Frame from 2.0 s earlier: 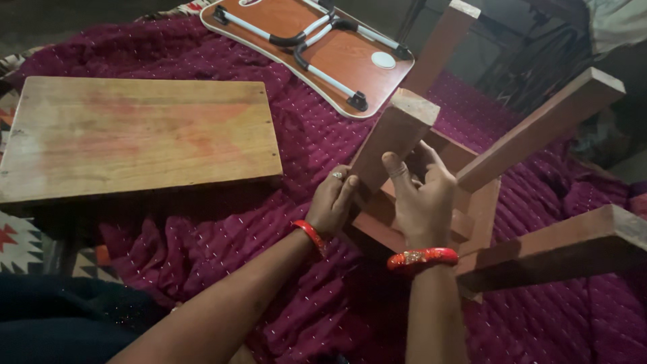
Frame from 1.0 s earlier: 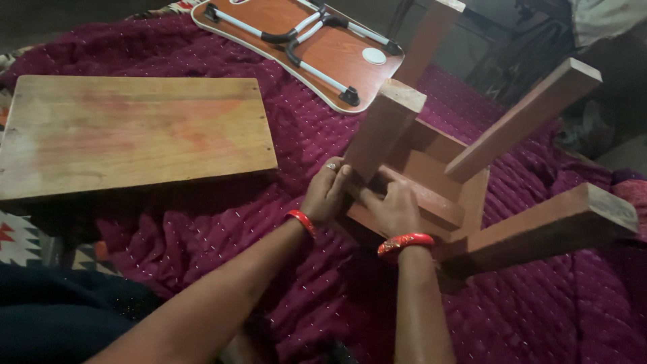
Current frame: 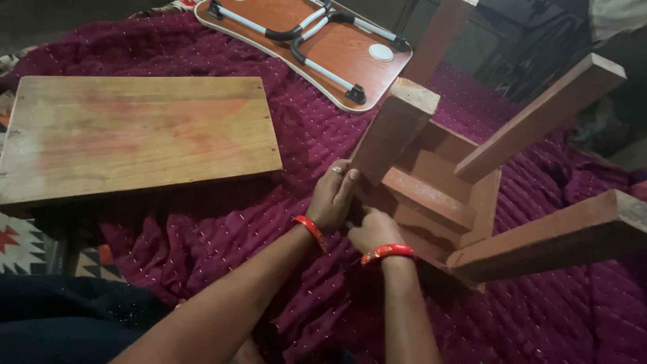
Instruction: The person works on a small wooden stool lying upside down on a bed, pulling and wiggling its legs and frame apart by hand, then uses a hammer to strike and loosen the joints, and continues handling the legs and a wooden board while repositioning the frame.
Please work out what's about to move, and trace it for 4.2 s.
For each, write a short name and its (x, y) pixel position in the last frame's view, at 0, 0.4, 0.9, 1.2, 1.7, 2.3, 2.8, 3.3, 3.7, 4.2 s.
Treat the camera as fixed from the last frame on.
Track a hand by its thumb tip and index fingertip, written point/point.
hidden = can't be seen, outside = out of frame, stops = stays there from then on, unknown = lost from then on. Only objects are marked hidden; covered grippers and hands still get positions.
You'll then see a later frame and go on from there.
right hand: (349, 226)/(357, 215) (392, 204)/(409, 224) (373, 196)/(376, 221) (395, 208)/(407, 232) (375, 197)/(380, 220) (402, 157)/(404, 169) (365, 184)/(365, 173) (408, 144)/(413, 129) (399, 160)/(400, 145) (392, 194)/(386, 184)

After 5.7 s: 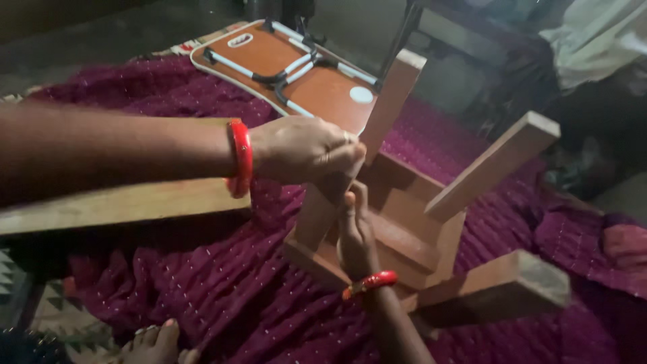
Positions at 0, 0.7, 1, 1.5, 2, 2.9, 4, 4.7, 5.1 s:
reddish-brown wooden stool: (389, 233) (389, 245) (389, 245) (389, 245) (374, 241) (393, 211) (381, 206) (316, 124) (316, 124)
left hand: (360, 153)/(345, 167) (360, 153)/(359, 177) (359, 173)/(370, 167) (357, 167)/(366, 160) (392, 107)/(379, 108) (411, 65)/(423, 42) (395, 67)/(403, 65) (265, 9)/(277, 7) (98, 43)/(114, 40)
right hand: (353, 195)/(339, 182) (362, 190)/(349, 194) (374, 183)/(370, 186) (371, 183)/(376, 187) (403, 106)/(414, 98) (402, 113)/(417, 91) (400, 65)/(417, 48) (257, 1)/outside (100, 60)/(106, 53)

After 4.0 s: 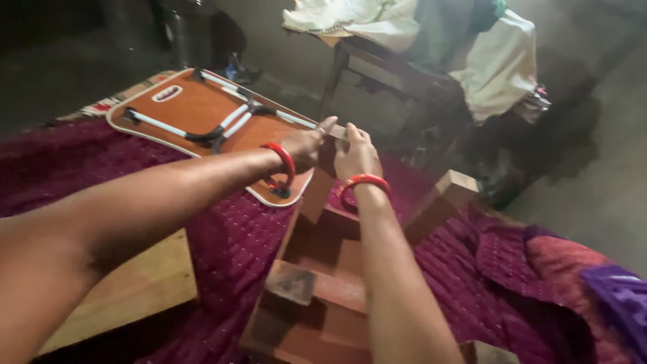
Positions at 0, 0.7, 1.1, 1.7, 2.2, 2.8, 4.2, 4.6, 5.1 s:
yellow wooden board: (121, 283) (121, 283) (121, 283) (121, 283) (121, 283) (33, 275) (116, 213) (114, 213) (152, 194)
reddish-brown wooden stool: (334, 278) (255, 248) stops
left hand: (333, 138)/(340, 132) (189, 116)/(203, 108) outside (29, 231)/(31, 214) (50, 253)/(44, 232) (50, 235)/(41, 221) (15, 164)/outside (71, 186)/(45, 161) (36, 234)/(32, 206)
right hand: (337, 143)/(351, 124) (177, 123)/(183, 107) outside (39, 250)/(66, 218) (77, 266)/(96, 237) (99, 264)/(107, 248) (162, 213)/(204, 202) (81, 222)/(111, 192) (13, 278)/(38, 223)

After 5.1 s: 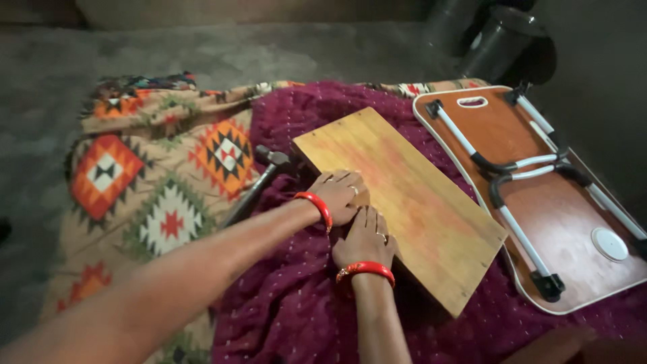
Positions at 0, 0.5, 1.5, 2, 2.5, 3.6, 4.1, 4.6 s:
claw hammer: (251, 194) (267, 182) (521, 257) outside outside outside outside outside
reddish-brown wooden stool: (556, 350) (556, 350) (556, 350) (556, 350) (556, 350) outside outside outside
left hand: (357, 210)/(362, 187) (289, 196)/(280, 177) (537, 207)/(536, 222) outside outside (646, 295)/outside outside outside
right hand: (338, 234)/(366, 205) (297, 237)/(324, 206) (539, 233)/(516, 222) outside outside outside outside outside

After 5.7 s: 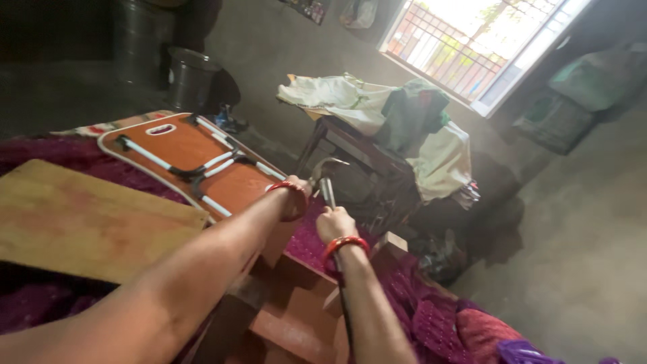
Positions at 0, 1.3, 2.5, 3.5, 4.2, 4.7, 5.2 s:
claw hammer: (337, 248) (336, 271) (339, 275) (341, 276) (347, 273) stops
reddish-brown wooden stool: (298, 313) (295, 322) (294, 325) (293, 323) (304, 326) stops
left hand: (307, 186)/(299, 182) (307, 201)/(303, 196) (303, 209)/(301, 203) (300, 212)/(297, 212) (310, 210)/(304, 209) (311, 206)/(306, 200) (308, 204)/(303, 199)
right hand: (326, 209)/(330, 215) (336, 211)/(330, 226) (339, 213)/(332, 232) (340, 213)/(335, 232) (343, 216)/(337, 228) stops

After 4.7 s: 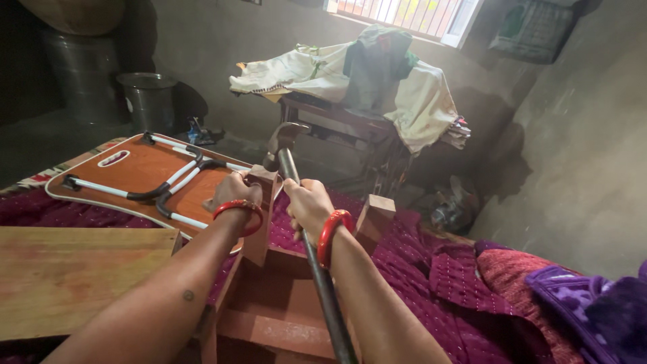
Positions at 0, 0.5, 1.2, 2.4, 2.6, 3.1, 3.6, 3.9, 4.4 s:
claw hammer: (309, 243) (311, 243) (311, 243) (313, 244) (296, 247) (274, 256) (266, 266) (269, 283) (283, 339)
reddish-brown wooden stool: (281, 313) (277, 313) (277, 314) (276, 310) (266, 312) (256, 349) stops
left hand: (256, 180)/(252, 176) (255, 179)/(251, 176) (256, 182)/(251, 178) (267, 173)/(257, 172) (289, 183)/(269, 166) (220, 217)/(232, 167) (222, 218)/(233, 176) (224, 224)/(234, 181) (259, 247)/(271, 207)
right hand: (287, 181)/(286, 199) (289, 182)/(288, 197) (289, 180)/(289, 197) (290, 179)/(289, 198) (280, 183)/(290, 193) (269, 190)/(284, 198) (275, 191)/(276, 204) (279, 199)/(276, 215) (284, 254)/(295, 259)

